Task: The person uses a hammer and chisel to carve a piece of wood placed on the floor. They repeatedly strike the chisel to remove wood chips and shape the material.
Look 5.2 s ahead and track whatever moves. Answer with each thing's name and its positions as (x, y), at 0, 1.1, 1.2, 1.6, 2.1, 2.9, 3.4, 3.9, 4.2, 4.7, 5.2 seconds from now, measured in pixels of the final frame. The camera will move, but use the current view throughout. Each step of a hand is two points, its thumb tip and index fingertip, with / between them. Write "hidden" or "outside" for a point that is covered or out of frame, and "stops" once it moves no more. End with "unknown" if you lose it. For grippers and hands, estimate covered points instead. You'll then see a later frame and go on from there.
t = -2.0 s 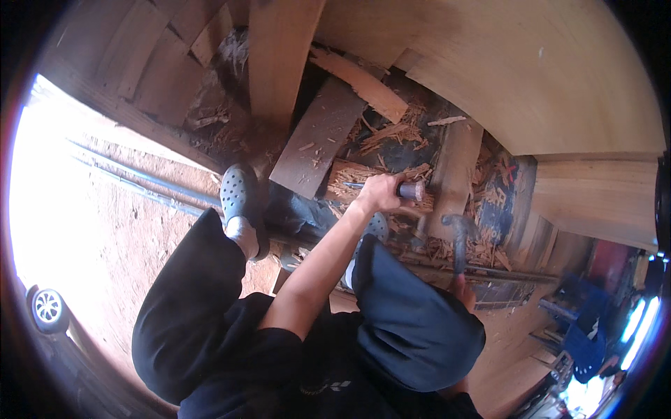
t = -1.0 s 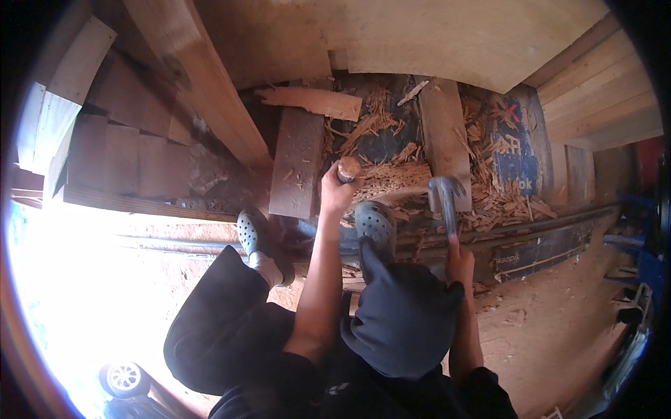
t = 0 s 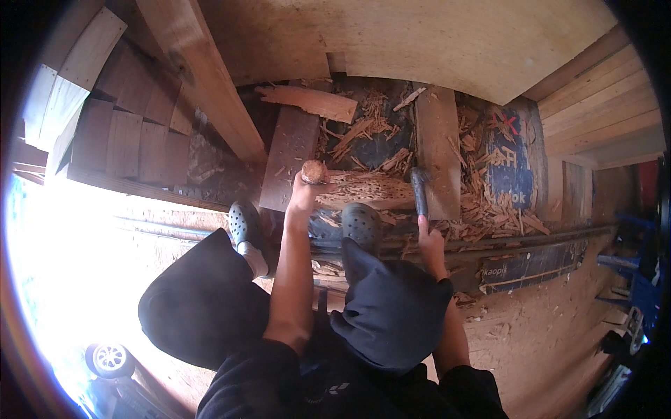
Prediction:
wooden-handled chisel: (312, 175) (328, 179) (300, 176) (346, 177) (345, 183) (366, 185) (375, 185) (391, 188) stops
metal claw hammer: (421, 203) (417, 206) (416, 207) (416, 207) (416, 208) (417, 207) (447, 216) (460, 218) (597, 336) (505, 214) (435, 223)
left hand: (335, 186)/(324, 177) (348, 180)/(339, 177) (331, 170)/(321, 173) (374, 185)/(364, 177) (370, 192)/(361, 182) (383, 196)/(378, 191) (388, 194)/(383, 188) (405, 199)/(403, 185) stops
right hand: (422, 218)/(424, 238) (418, 221)/(420, 241) (417, 222)/(418, 241) (417, 222)/(419, 238) (416, 223)/(416, 239) (416, 223)/(413, 239) (441, 244)/(432, 263) (461, 255)/(461, 267) (594, 371)/(569, 319) (514, 255)/(494, 268) (453, 252)/(450, 246)

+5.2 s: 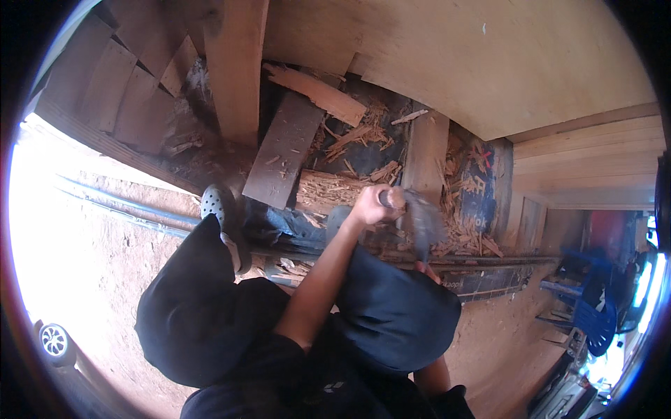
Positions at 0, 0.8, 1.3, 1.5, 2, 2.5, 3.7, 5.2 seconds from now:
metal claw hammer: (423, 237) (426, 238) (526, 317) (429, 234) (528, 322) (414, 252) (513, 223) (448, 225)
right hand: (439, 264)/(432, 259) (434, 264)/(426, 267) (534, 345)/(523, 298) (451, 273)/(443, 266) (538, 345)/(523, 304) (443, 272)/(438, 273) (486, 249)/(490, 247) (472, 246)/(480, 255)

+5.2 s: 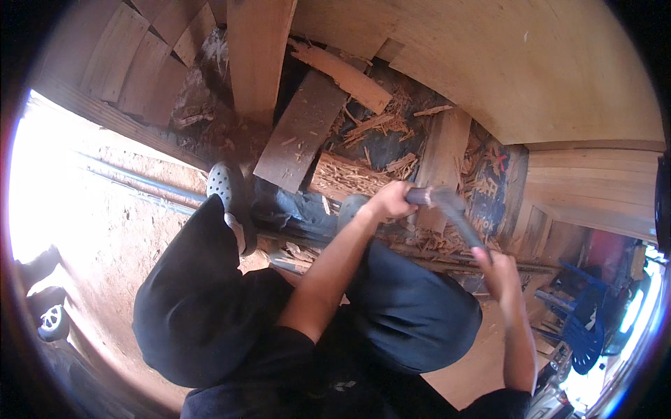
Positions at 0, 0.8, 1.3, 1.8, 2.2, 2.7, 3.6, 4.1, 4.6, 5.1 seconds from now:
metal claw hammer: (464, 228) (507, 257) (529, 269) (528, 257) (452, 240) (429, 273) (490, 291) (474, 279) (446, 251) (453, 265)
left hand: (413, 204)/(415, 195) (411, 204)/(414, 196) (412, 206)/(414, 194) (413, 209)/(414, 196) (415, 204)/(417, 197) (434, 216)/(427, 199) (420, 211)/(415, 192) (412, 203)/(416, 196) stops
right hand: (486, 252)/(491, 262) (509, 278)/(506, 298) (499, 276)/(494, 277) (517, 288)/(501, 299) (455, 269)/(456, 281) (468, 304)/(453, 311) (466, 294)/(457, 289) (452, 280)/(448, 284) (439, 271)/(435, 284) (444, 279)/(445, 285)

